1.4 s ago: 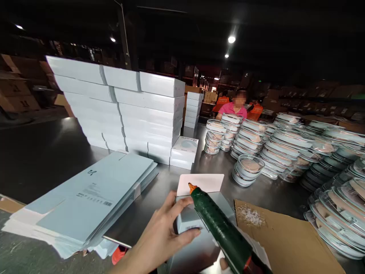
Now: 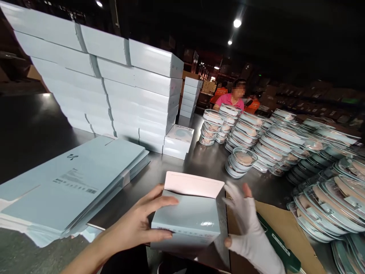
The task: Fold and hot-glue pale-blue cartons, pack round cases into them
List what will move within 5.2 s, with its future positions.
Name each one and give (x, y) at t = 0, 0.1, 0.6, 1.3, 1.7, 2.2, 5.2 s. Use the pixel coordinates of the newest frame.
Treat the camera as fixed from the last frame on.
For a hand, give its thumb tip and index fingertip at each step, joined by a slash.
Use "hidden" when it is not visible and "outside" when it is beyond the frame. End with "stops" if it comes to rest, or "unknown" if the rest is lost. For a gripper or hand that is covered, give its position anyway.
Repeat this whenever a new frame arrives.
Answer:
pale-blue carton: (187, 217) (189, 220) (187, 219) (208, 134) (185, 127) stops
pale-blue carton: (71, 183) (71, 183) (71, 183) (71, 183) (86, 177) (74, 176) (182, 249)
left hand: (170, 234)/(177, 205) (173, 233)/(174, 203) (175, 232)/(184, 226) (110, 170)/(113, 162) (94, 151)/(79, 151) (94, 147)/(82, 141) (178, 272)/(185, 236)
right hand: (233, 236)/(249, 190) (214, 236)/(232, 188) (208, 235)/(197, 226) (201, 154)/(214, 144) (183, 142)/(186, 131) (170, 193)/(163, 180) unknown

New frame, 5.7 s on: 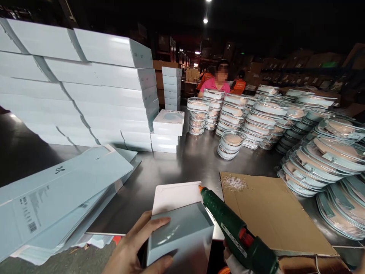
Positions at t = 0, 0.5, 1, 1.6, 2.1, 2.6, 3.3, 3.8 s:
pale-blue carton: (180, 228) (181, 241) (175, 250) (187, 215) (158, 216) (155, 209) (149, 214) (172, 215)
round pale-blue case: (233, 140) (233, 140) (233, 140) (233, 140) (233, 141) (230, 144) (223, 149) (206, 170)
round pale-blue case: (229, 151) (229, 151) (229, 151) (229, 151) (228, 152) (226, 154) (204, 159) (204, 159)
left hand: (168, 251)/(167, 221) (160, 267)/(165, 231) (160, 252)/(159, 223) (133, 206)/(127, 199) (133, 230)/(136, 210) (131, 215)/(135, 205) (118, 225)/(130, 208) (152, 217)/(163, 188)

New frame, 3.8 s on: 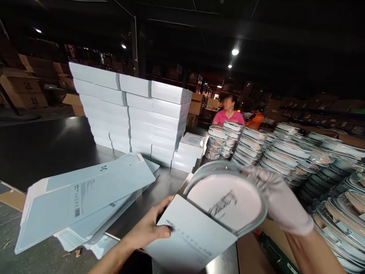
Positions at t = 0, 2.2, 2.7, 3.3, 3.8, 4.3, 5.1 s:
green hot glue gun: (275, 253) hidden hidden (258, 235) (258, 235) (258, 235) hidden
pale-blue carton: (188, 237) (194, 221) (195, 229) (192, 227) (192, 227) (204, 222) (190, 134)
pale-blue carton: (88, 196) (88, 196) (88, 196) (88, 196) (88, 196) (88, 196) (102, 189)
left hand: (175, 234)/(181, 208) (196, 234)/(196, 209) (181, 232)/(184, 206) (177, 247)/(184, 218) (177, 243)/(186, 237) (168, 207)/(169, 192) (117, 163)/(103, 163)

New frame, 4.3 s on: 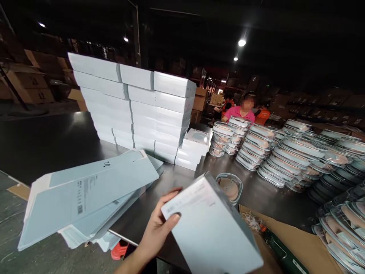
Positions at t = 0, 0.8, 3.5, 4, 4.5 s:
green hot glue gun: (279, 250) hidden hidden hidden outside
pale-blue carton: (212, 228) (198, 131) (199, 135) stops
pale-blue carton: (90, 192) (106, 187) (197, 267) stops
left hand: (173, 208)/(174, 192) (121, 160)/(107, 160) outside/(188, 249) outside/(201, 253) outside/(188, 247)

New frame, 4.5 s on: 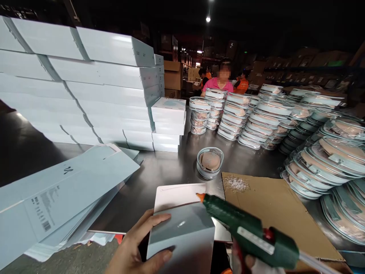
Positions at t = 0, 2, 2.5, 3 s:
green hot glue gun: (248, 232) (286, 219) (286, 219) hidden
pale-blue carton: (181, 232) (124, 218) (143, 211) (185, 216)
round pale-blue case: (210, 162) (209, 162) (227, 149) hidden
left hand: (170, 244)/(171, 217) (126, 223)/(124, 217) (122, 216)/(133, 200) (160, 208)/(168, 182)
right hand: (246, 236)/(238, 238) (207, 165)/(208, 152) (231, 139)/(229, 139) unknown

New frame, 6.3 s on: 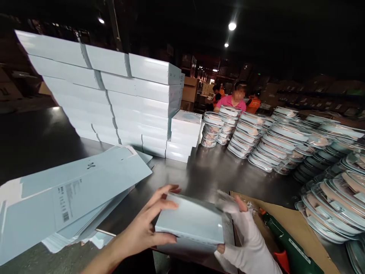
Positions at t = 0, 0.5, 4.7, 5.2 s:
green hot glue gun: (288, 245) (288, 245) (319, 267) (296, 272)
pale-blue carton: (191, 225) (187, 222) (188, 112) (188, 112)
pale-blue carton: (71, 196) (71, 196) (192, 253) (193, 253)
left hand: (174, 238)/(177, 207) (174, 236)/(182, 222) (174, 270)/(182, 235) (188, 273)/(192, 238)

